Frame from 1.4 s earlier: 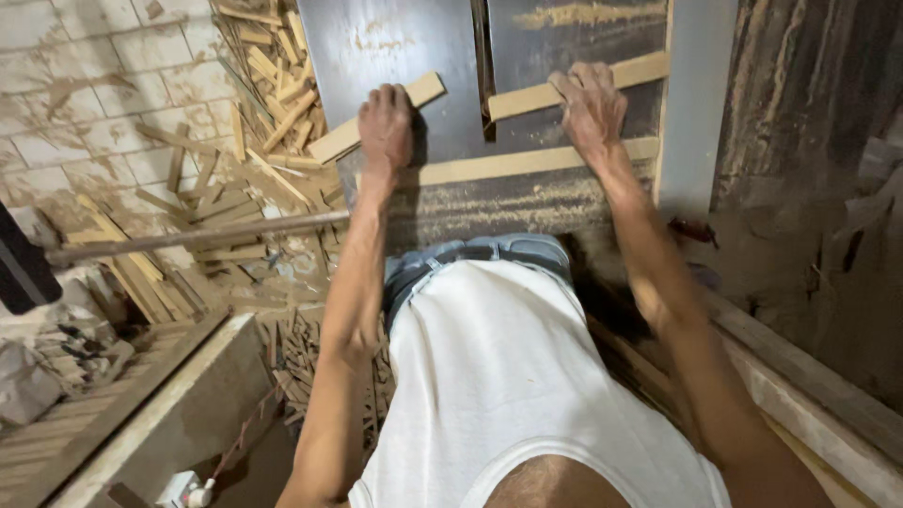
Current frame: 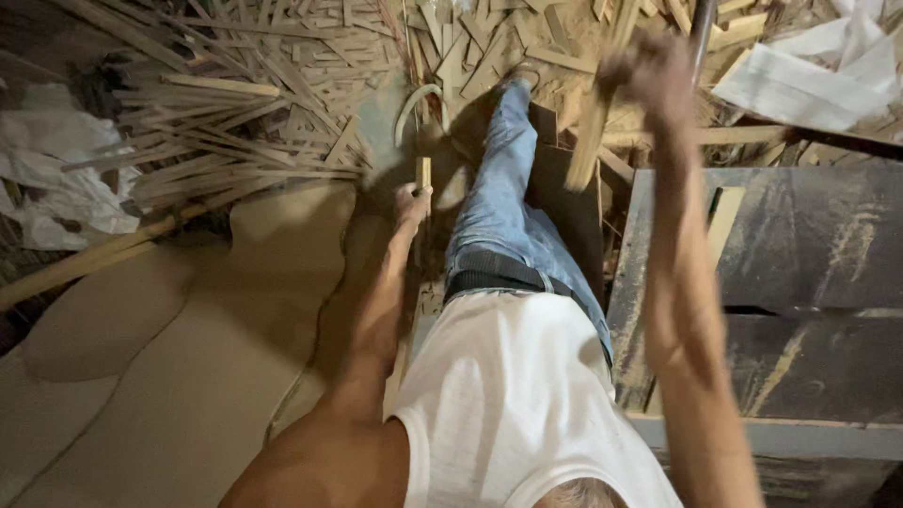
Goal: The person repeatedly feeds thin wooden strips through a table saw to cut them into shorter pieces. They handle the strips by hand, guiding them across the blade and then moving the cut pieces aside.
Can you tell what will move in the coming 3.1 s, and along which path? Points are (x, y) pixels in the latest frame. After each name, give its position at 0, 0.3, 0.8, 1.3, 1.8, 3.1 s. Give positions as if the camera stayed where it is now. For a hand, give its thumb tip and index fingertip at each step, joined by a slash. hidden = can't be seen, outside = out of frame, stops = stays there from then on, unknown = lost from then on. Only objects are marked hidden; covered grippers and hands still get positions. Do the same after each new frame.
long thin wooden strip: (720, 233) (720, 233) (720, 233) (682, 311) (681, 317) (690, 325)
left hand: (438, 173)/(432, 177) (434, 149)/(423, 149) (457, 68)/(448, 64) (599, 172)/(617, 169) (664, 243)/(690, 241) (668, 258)/(699, 253)

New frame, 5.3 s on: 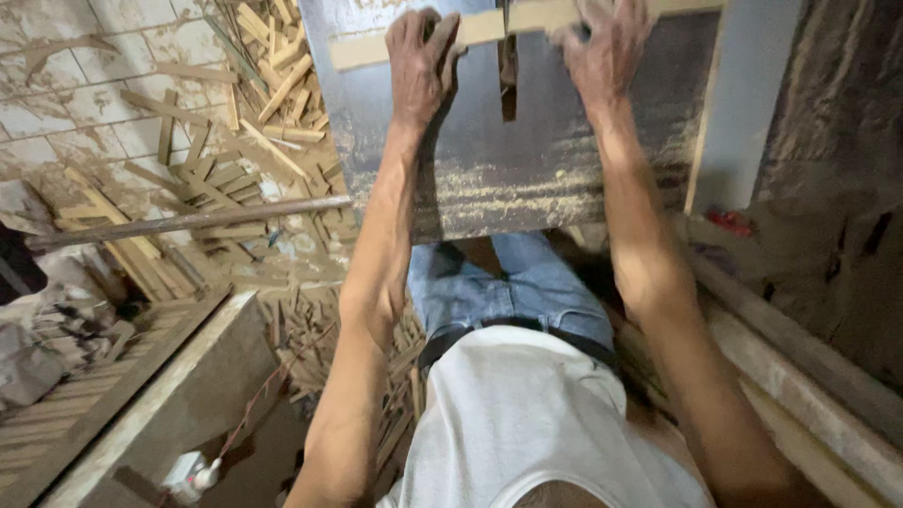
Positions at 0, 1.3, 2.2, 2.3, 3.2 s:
long thin wooden strip: (519, 18) (202, 285) hidden hidden hidden
left hand: (474, 28)/outside (330, 318)/(332, 309) (415, 265)/(409, 263) (437, 261)/(429, 256) (628, 270)/(637, 258)
right hand: (552, 23)/outside (183, 285)/(175, 278) (590, 304)/(588, 305) (595, 318)/(592, 317) (615, 327)/(636, 318)

